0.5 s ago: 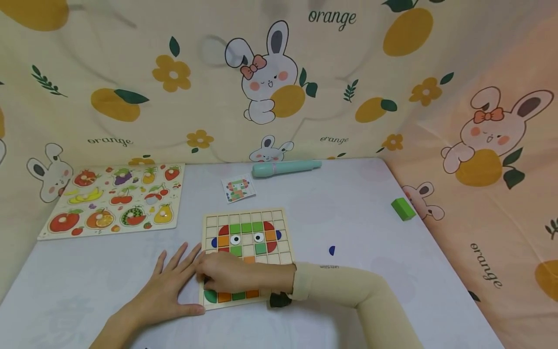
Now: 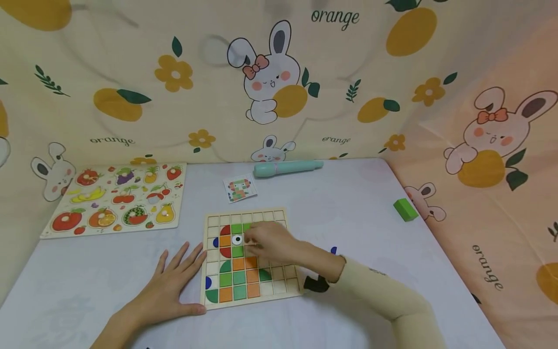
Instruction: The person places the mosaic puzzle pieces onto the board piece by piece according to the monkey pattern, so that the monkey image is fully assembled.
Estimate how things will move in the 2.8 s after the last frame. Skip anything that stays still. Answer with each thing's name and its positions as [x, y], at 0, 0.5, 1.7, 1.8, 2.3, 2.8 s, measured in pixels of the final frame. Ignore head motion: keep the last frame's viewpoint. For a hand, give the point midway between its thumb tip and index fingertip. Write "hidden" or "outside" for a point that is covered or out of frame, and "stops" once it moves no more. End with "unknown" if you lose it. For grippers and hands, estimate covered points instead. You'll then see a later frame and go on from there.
blue semicircle puzzle piece: [333, 250] [333, 250] [257, 249] [242, 254] [208, 261] hidden
right hand: [253, 250] [338, 254] [259, 251] [246, 254] [213, 265] unknown

